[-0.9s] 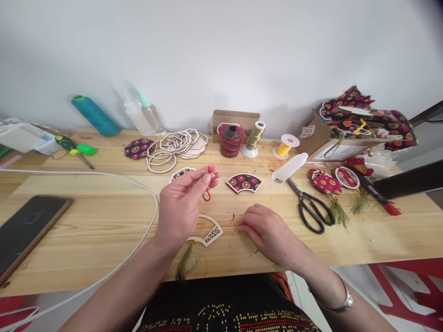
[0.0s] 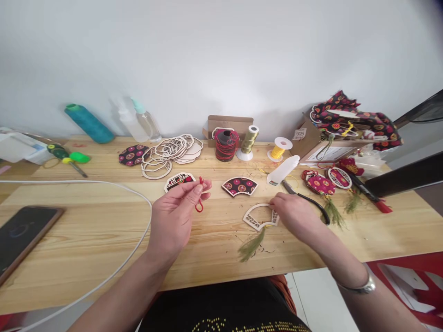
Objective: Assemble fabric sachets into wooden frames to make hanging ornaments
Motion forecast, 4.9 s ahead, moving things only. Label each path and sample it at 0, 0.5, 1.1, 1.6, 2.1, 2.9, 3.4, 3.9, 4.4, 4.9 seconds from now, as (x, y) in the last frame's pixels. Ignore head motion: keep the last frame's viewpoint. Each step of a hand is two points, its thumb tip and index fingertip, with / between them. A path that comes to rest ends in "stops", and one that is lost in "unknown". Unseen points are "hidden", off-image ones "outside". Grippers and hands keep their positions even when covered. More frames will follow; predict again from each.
fan-shaped patterned fabric sachet with wooden rim: (239, 186) (239, 186) (237, 187) (226, 219) stops
red cord loop: (199, 199) (210, 203) (204, 216) (199, 231) (192, 239) (208, 242) (214, 238) (214, 238) (213, 239) (212, 241)
fan-shaped wooden lattice frame with green tassel: (261, 217) (263, 214) (263, 214) (263, 214) (266, 207) (274, 197) stops
left hand: (205, 187)/(204, 181) (219, 187)/(218, 183) (213, 200)/(213, 195) (210, 213)/(212, 213) (202, 222)/(204, 222) (198, 242)/(209, 241) (204, 240)/(213, 239) stops
right hand: (276, 205)/(274, 211) (256, 197)/(255, 182) (246, 194)/(244, 174) (235, 225)/(233, 198) (264, 219)/(256, 213) (243, 234)/(242, 218) (240, 229)/(241, 214) stops

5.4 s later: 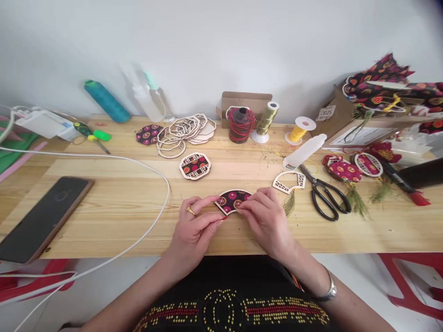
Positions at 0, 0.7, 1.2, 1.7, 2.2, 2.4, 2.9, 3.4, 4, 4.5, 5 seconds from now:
fan-shaped patterned fabric sachet with wooden rim: (234, 200) (237, 201) (235, 202) (236, 201) (236, 202) (239, 202) (244, 206) (245, 207) (250, 209) (252, 193) (250, 185)
red cord loop: (224, 219) (207, 230) (219, 219) (224, 217) (219, 220) (217, 222) (212, 225) (215, 223) (216, 214) (218, 207) (225, 223)
left hand: (214, 218)/(226, 219) (212, 219)/(216, 218) (216, 220)/(222, 221) (217, 217)/(223, 217) (220, 214)/(227, 217) (222, 209)/(227, 211) (228, 206)/(230, 209) (227, 206)/(229, 207) (227, 209)/(233, 210) (222, 202)/(227, 202) (231, 216)/(237, 219)
right hand: (243, 210)/(238, 213) (262, 217)/(262, 200) (249, 212)/(250, 194) (248, 212)/(249, 190) (249, 210)/(251, 186) (252, 210)/(254, 184) (260, 217)/(266, 179) (268, 206)/(263, 201) (273, 206)/(270, 207) (278, 196)/(277, 199) (253, 206)/(249, 207)

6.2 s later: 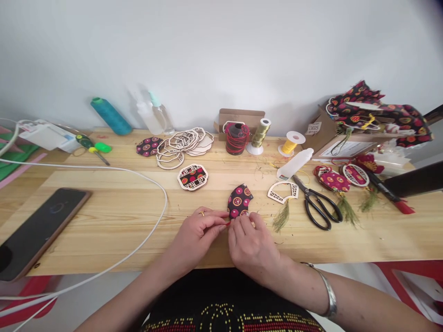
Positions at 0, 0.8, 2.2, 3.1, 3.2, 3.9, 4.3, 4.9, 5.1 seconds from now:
red cord loop: (227, 224) (234, 239) (218, 183) (207, 188) stops
black-handled scissors: (316, 202) (316, 202) (312, 200) (348, 222) (327, 220) (265, 201) (264, 201) (260, 201) (260, 201)
left hand: (222, 224)/(230, 228) (230, 237)/(236, 243) (216, 184)/(214, 188) (236, 213)/(234, 187) (238, 217)/(232, 188) (236, 215)/(228, 181) (237, 215)/(229, 182) stops
right hand: (236, 231)/(232, 227) (254, 189)/(239, 188) (321, 207)/(319, 201) (331, 225)/(332, 214) (313, 229)/(311, 217) (268, 214)/(266, 202) (263, 214)/(265, 202) stops

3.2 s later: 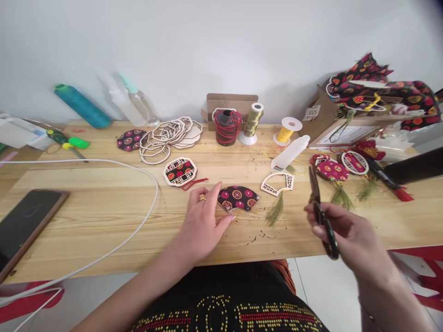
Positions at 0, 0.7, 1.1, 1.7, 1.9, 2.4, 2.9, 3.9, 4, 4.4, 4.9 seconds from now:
black-handled scissors: (321, 214) (256, 195) (255, 195) (251, 195) (251, 195) (248, 196) (248, 196) (276, 190) (284, 195) (285, 214) (280, 213)
left hand: (228, 212)/(221, 183) (226, 211)/(216, 175) (227, 210)/(217, 177) (227, 211)/(217, 178) (227, 210)/(218, 179) (228, 210)/(216, 177) (232, 211)/(217, 180) (227, 207)/(236, 196) (225, 207)/(237, 196) (225, 209)/(241, 200) (226, 208)/(241, 199)
right hand: (306, 224)/(305, 210) (260, 208)/(258, 195) (255, 208)/(257, 196) (257, 207)/(254, 196) (257, 206)/(253, 195) (256, 205)/(253, 197) (257, 206)/(252, 197) (268, 203)/(273, 191) (277, 209)/(283, 198) (287, 224)/(293, 217) (282, 222)/(294, 223)

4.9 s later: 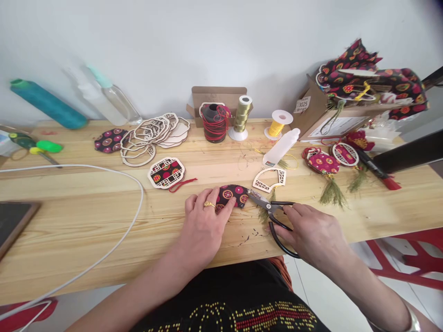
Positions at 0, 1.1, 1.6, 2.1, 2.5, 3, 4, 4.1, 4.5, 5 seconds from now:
fan-shaped patterned fabric sachet with wooden rim: (230, 196) (231, 196) (230, 196) (231, 197) (231, 196) (231, 191) (224, 190) (223, 192) (215, 182) (210, 179)
black-handled scissors: (273, 211) (268, 194) (282, 203) (281, 204) (278, 204) (274, 192) (247, 155) (245, 157) (243, 159) (238, 170)
left hand: (217, 209)/(233, 198) (215, 209)/(230, 195) (220, 203)/(223, 183) (225, 208)/(221, 176) (223, 205)/(217, 172) (227, 204)/(207, 166) (234, 191)/(235, 188) (233, 191)/(235, 188) (222, 178)/(227, 172) (218, 173)/(220, 160)
right hand: (275, 219)/(287, 219) (261, 202)/(270, 206) (281, 211)/(284, 211) (281, 213)/(282, 213) (279, 212)/(278, 212) (255, 202)/(260, 199) (231, 183)/(243, 169) (229, 183)/(240, 170) (230, 176)/(239, 167) (236, 181)/(245, 170)

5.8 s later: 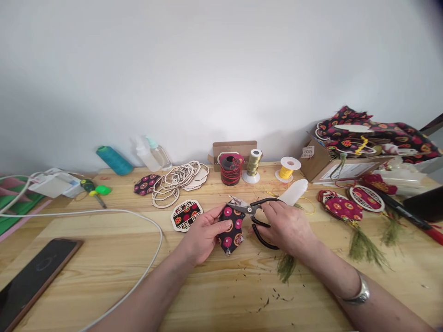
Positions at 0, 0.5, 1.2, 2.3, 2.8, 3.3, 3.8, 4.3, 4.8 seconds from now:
black-handled scissors: (254, 212) (254, 213) (260, 209) (255, 213) (255, 213) (254, 214) (257, 217) (261, 218) (257, 215)
right hand: (257, 220)/(263, 214) (256, 219)/(262, 213) (253, 222)/(264, 210) (254, 219)/(263, 214) (254, 221)/(263, 215) (253, 224)/(263, 218) (252, 224)/(263, 221) (254, 226)/(266, 226) (254, 228)/(265, 217)

